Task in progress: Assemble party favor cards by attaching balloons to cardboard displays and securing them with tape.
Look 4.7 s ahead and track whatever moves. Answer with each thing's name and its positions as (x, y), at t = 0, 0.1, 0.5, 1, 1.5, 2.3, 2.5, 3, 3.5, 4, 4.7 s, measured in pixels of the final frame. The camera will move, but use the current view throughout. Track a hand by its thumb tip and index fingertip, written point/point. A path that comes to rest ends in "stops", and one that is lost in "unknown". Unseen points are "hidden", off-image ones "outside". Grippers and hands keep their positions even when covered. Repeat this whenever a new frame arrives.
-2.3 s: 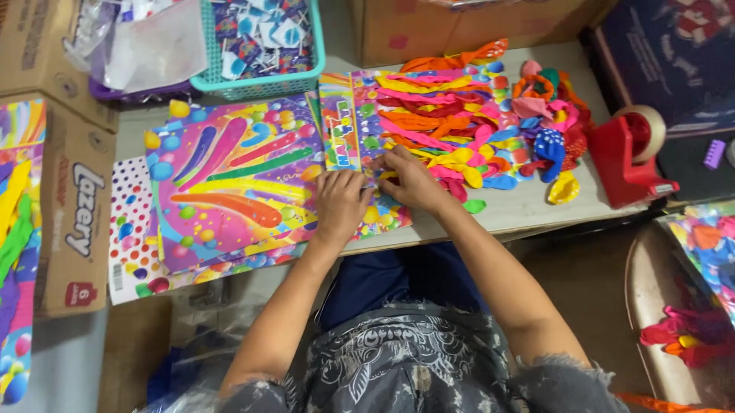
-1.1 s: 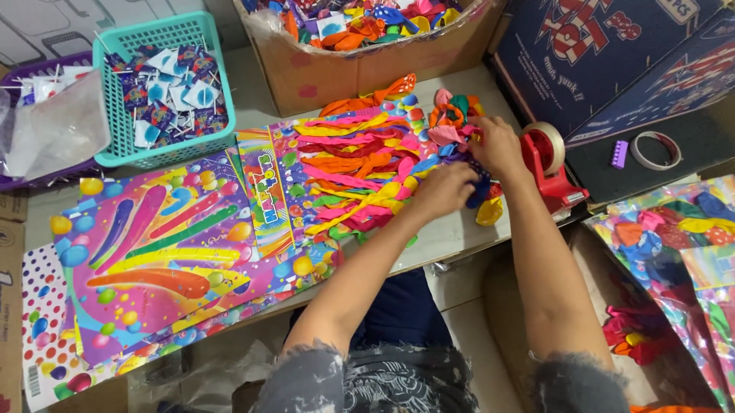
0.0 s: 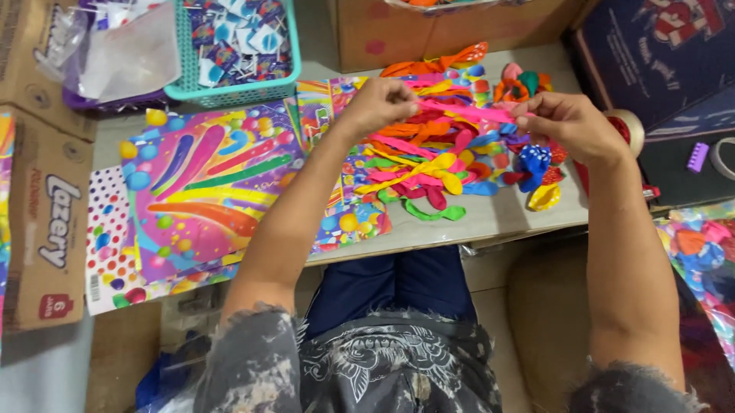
long pink balloon: (465, 111) (446, 125) (404, 181) (432, 189) (428, 190) (430, 193) (427, 196) (429, 195) (430, 195) (425, 194) (415, 194)
left hand: (417, 108)/(415, 109) (396, 125)/(394, 128) (349, 165)/(349, 141) (331, 157)/(328, 132) (314, 159)/(316, 118) (319, 152)/(314, 112) (319, 150)/(314, 111) (319, 151)/(313, 112) (321, 151)/(314, 111) (315, 157)/(310, 118) (448, 152)/(461, 121)
right hand: (519, 120)/(514, 120) (505, 129)/(501, 129) (427, 170)/(420, 160) (352, 179)/(349, 173) (354, 182)/(353, 180) (359, 179)/(355, 177) (356, 185)/(351, 176) (357, 185)/(353, 174) (358, 185)/(356, 180) (350, 188)/(347, 171) (538, 116)/(543, 93)

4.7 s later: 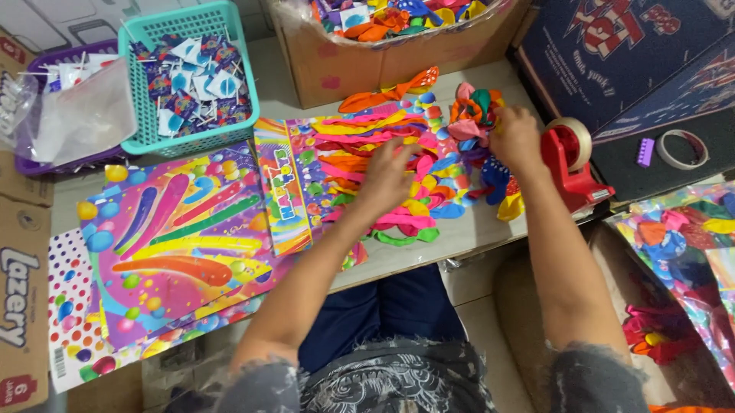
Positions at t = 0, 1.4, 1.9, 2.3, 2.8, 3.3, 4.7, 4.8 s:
long yellow balloon: (496, 120) (397, 145) (349, 198) (375, 189) (378, 193) (371, 191) stops
left hand: (413, 178)/(421, 147) (372, 143)/(371, 130) (322, 202)/(324, 197) (296, 192)/(290, 172) (279, 186)/(266, 172) (291, 192)/(289, 180) (292, 195)/(300, 193) (290, 197)/(299, 195)
right hand: (495, 132)/(495, 111) (438, 140)/(435, 130) (380, 185)/(375, 182) (324, 198)/(322, 190) (319, 191)/(319, 187) (320, 196)/(315, 190) (319, 207)/(313, 191) (318, 206)/(312, 192)

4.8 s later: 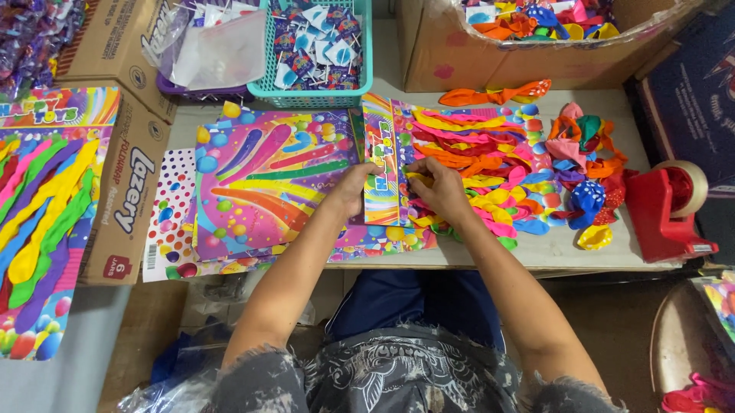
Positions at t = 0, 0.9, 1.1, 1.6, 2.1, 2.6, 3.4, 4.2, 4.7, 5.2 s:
colorful balloon display card: (455, 166) (455, 167) (447, 171) (441, 170) (441, 170) (433, 168) (447, 169) stops
long yellow balloon: (475, 181) (448, 183) (461, 187) (449, 176) stops
orange polka-dot balloon: (529, 89) (529, 89) (529, 89) (529, 89) (529, 89) (529, 89) (537, 87) (598, 122) (620, 123) (631, 135)
plain orange balloon: (462, 98) (462, 98) (462, 98) (462, 98) (462, 98) (462, 98) (462, 98) (462, 98) (520, 108) (600, 123)
round yellow balloon: hidden hidden hidden hidden hidden hidden (612, 119) (534, 93) (554, 93) (611, 113)
left hand: (385, 169)/(389, 170) (388, 180)/(369, 148) (388, 169)/(387, 129) (534, 198)/(551, 182) (538, 187)/(577, 184) (532, 167)/(541, 169) (508, 105)/(524, 87) (516, 102)/(529, 89) (548, 101)/(557, 92) (604, 133)/(605, 109)
right hand: (409, 184)/(408, 170) (467, 184)/(462, 176) (488, 186)/(486, 174) (567, 193)/(566, 160) (611, 152)/(609, 143) (538, 176)/(546, 146) (612, 124)/(609, 112) (614, 117)/(606, 114) (630, 116)/(625, 110) (638, 115)/(630, 116)

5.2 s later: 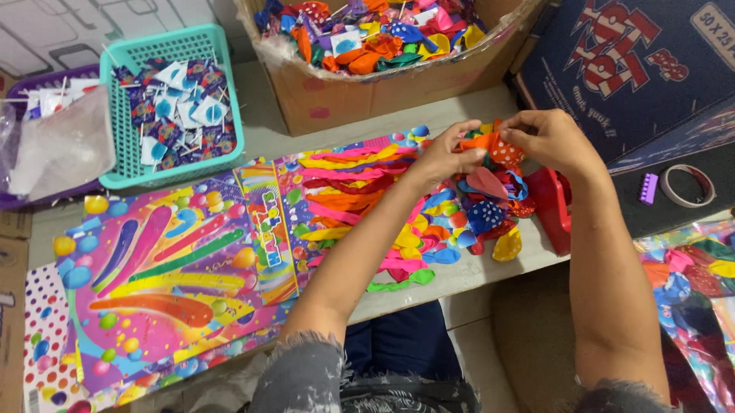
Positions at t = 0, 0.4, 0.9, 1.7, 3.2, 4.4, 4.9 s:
long blue balloon: (517, 184) hidden hidden (510, 163) (374, 197) (356, 212) (357, 211)
orange polka-dot balloon: (506, 150) (461, 131) stops
plain orange balloon: (475, 145) (459, 158) (447, 152) stops
round yellow balloon: (486, 128) (484, 134) (483, 141) (482, 164) stops
left hand: (484, 151)/(481, 123) (425, 156)/(423, 132) (438, 189)/(443, 164) (435, 214)/(445, 195) (319, 210)/(320, 203) (256, 227)/(254, 211) (260, 233)/(273, 228)
right hand: (504, 134)/(500, 134) (470, 165)/(474, 144) (491, 146)/(489, 134) (510, 150)/(506, 140) (417, 187)/(420, 180) (296, 230)/(292, 221) (301, 231)/(291, 227)

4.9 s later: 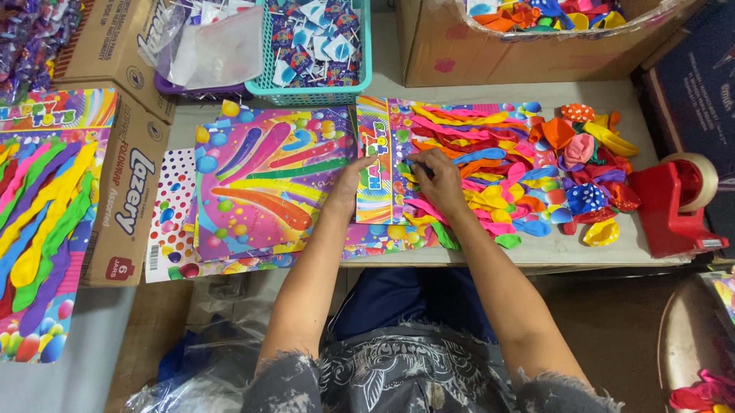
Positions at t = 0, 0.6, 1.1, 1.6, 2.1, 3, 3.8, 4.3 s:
long yellow balloon: (478, 197) (478, 197) (478, 197) (478, 197) (478, 197) (478, 197) (478, 197) (430, 177)
long blue balloon: (473, 156) (474, 157) (473, 157) (475, 157) (476, 156) (430, 157) (472, 152) (472, 152)
left hand: (374, 159)/(382, 160) (377, 157)/(385, 164) (377, 156)/(386, 163) (378, 157)/(383, 161) (373, 147)/(368, 112) (402, 178)/(405, 155) (405, 195)/(414, 161) (400, 214)/(405, 184)
right hand: (413, 165)/(407, 158) (407, 165)/(408, 161) (410, 166)/(408, 161) (417, 168)/(414, 159) (422, 160)/(416, 153) (447, 168)/(443, 162) (493, 174)/(487, 167) (430, 199)/(428, 190)

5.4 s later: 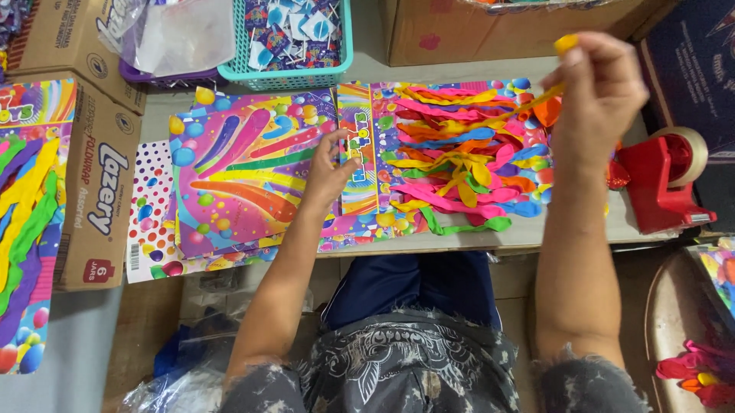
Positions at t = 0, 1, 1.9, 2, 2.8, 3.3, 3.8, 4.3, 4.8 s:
long yellow balloon: (523, 107) (464, 169) (466, 170) (467, 170) (430, 180) (471, 164) (469, 163) (437, 182) (437, 182)
left hand: (359, 161)/(350, 134) (359, 163)/(346, 121) (368, 186)/(376, 182) (367, 186)/(376, 180) (370, 187)/(376, 182) (369, 187)/(375, 184) (369, 188)/(375, 186) (392, 228)/(385, 177) (481, 188)/(489, 161)
right hand: (572, 51)/(576, 46) (390, 173)/(392, 168) (396, 177)/(393, 174) (394, 176)/(392, 172) (402, 162)/(398, 148) (397, 165)/(394, 156) (404, 175)/(389, 161) (444, 158)/(435, 147) (618, 132)/(612, 122)

